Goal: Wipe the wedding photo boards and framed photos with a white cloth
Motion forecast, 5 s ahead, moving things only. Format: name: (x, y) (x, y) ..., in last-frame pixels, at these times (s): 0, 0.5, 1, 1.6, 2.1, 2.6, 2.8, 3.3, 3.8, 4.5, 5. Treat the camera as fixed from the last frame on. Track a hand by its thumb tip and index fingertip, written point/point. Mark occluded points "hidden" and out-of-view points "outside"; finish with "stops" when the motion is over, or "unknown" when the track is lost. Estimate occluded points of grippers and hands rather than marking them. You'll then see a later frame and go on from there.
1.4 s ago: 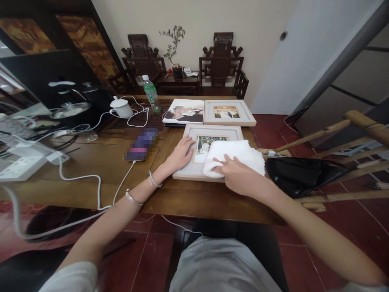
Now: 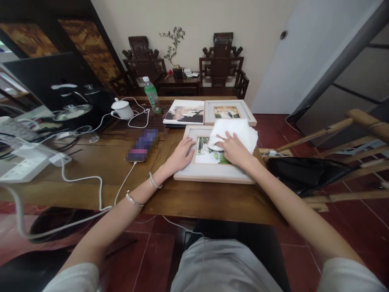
white cloth: (233, 136) (230, 162) (232, 140) (232, 152) (232, 146) (231, 149) (233, 130) (230, 164) (237, 125) (232, 165) (230, 145)
right hand: (228, 150)/(215, 144) (231, 180)/(209, 176) (227, 154)/(214, 148) (229, 168)/(213, 162) (231, 163)/(213, 158) (236, 165)/(212, 161) (239, 146)/(216, 138) (235, 182)/(207, 177) (246, 142)/(224, 130) (235, 182)/(210, 178) (230, 163)/(210, 158)

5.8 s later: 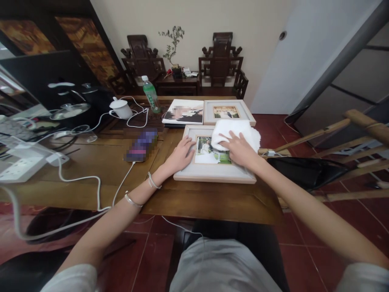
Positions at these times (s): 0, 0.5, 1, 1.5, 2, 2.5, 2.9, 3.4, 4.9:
white cloth: (236, 137) (223, 169) (233, 136) (225, 165) (208, 148) (225, 127) (252, 145) (244, 149) (244, 154)
left hand: (194, 150)/(196, 144) (194, 150)/(197, 144) (194, 150)/(196, 144) (194, 148)/(197, 144) (189, 139)/(191, 133) (196, 150)/(196, 140) (187, 152)/(196, 142) (189, 150)/(196, 143) (197, 149)/(198, 143)
right hand: (234, 151)/(216, 145) (228, 186)/(202, 184) (231, 151)/(215, 145) (224, 182)/(204, 179) (201, 163)/(191, 162) (220, 139)/(210, 138) (247, 160)/(233, 159) (241, 163)/(224, 159) (244, 170)/(226, 168)

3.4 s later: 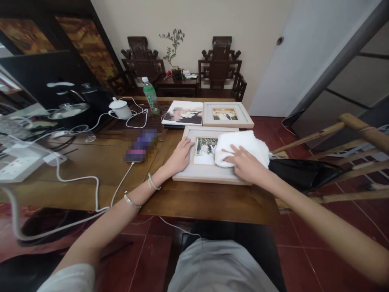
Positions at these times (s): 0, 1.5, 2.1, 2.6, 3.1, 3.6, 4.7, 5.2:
white cloth: (242, 150) (242, 155) (231, 142) (223, 156) (226, 139) (214, 154) (236, 133) (236, 161)
left hand: (188, 151)/(195, 144) (196, 150)/(197, 144) stops
right hand: (240, 165)/(222, 160) (242, 171)/(224, 169) (227, 158)/(214, 153) (226, 172)/(204, 166) (226, 152)/(209, 150) (212, 170)/(195, 166) (234, 147)/(219, 141) (232, 177)/(215, 171)

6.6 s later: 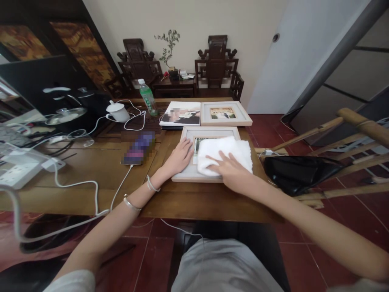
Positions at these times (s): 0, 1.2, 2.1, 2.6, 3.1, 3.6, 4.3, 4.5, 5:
white cloth: (225, 157) (233, 139) (210, 165) (250, 167) (199, 159) (210, 126) (253, 165) (245, 156) (241, 152)
left hand: (193, 150)/(194, 144) (193, 152)/(193, 144) (190, 148)/(193, 144) (191, 149)/(193, 143) (183, 140)/(187, 135) (190, 151)/(190, 139) (184, 155)/(193, 144) stops
right hand: (230, 172)/(206, 167) (232, 151)/(216, 147) (202, 180)/(193, 179) (246, 185)/(229, 184) (193, 174)/(186, 173) (202, 138)/(195, 139) (251, 182)/(230, 178) (242, 170)/(225, 166) (239, 166)/(223, 164)

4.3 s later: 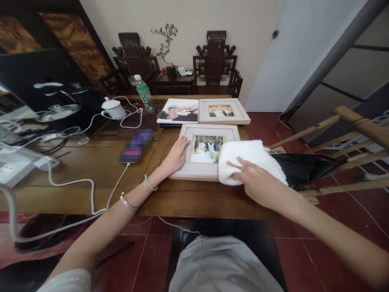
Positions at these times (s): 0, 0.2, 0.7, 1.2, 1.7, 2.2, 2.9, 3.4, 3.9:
white cloth: (250, 163) (243, 154) (239, 150) (241, 113) (234, 158) (231, 130) (228, 169) (227, 127) (223, 171)
right hand: (249, 179)/(228, 176) (239, 167)/(223, 164) (236, 164)/(221, 162) (244, 132)/(223, 122) (233, 174)/(214, 170) (230, 144)/(214, 135) (230, 188)/(206, 182) (224, 141)/(211, 135) (224, 188)/(200, 186)

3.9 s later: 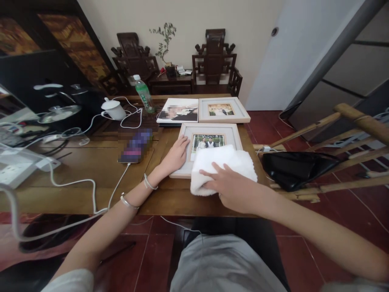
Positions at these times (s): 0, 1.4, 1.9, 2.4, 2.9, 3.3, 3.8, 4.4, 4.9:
white cloth: (223, 170) (221, 128) (224, 157) (224, 132) (227, 159) (214, 146) (205, 152) (210, 128) (244, 134)
left hand: (185, 150)/(192, 141) (185, 150)/(192, 141) (186, 150)/(192, 141) (186, 150)/(192, 141) (187, 150)/(192, 141) (189, 145)/(191, 139) (187, 142)/(189, 134) (191, 146)/(190, 136) (182, 152)/(190, 139)
right hand: (225, 187)/(201, 185) (224, 142)/(205, 136) (224, 170)/(207, 170) (225, 147)/(208, 141) (226, 174)/(208, 172) (212, 161)/(197, 157) (201, 169)/(188, 167) (200, 142)/(195, 142) (238, 148)/(229, 148)

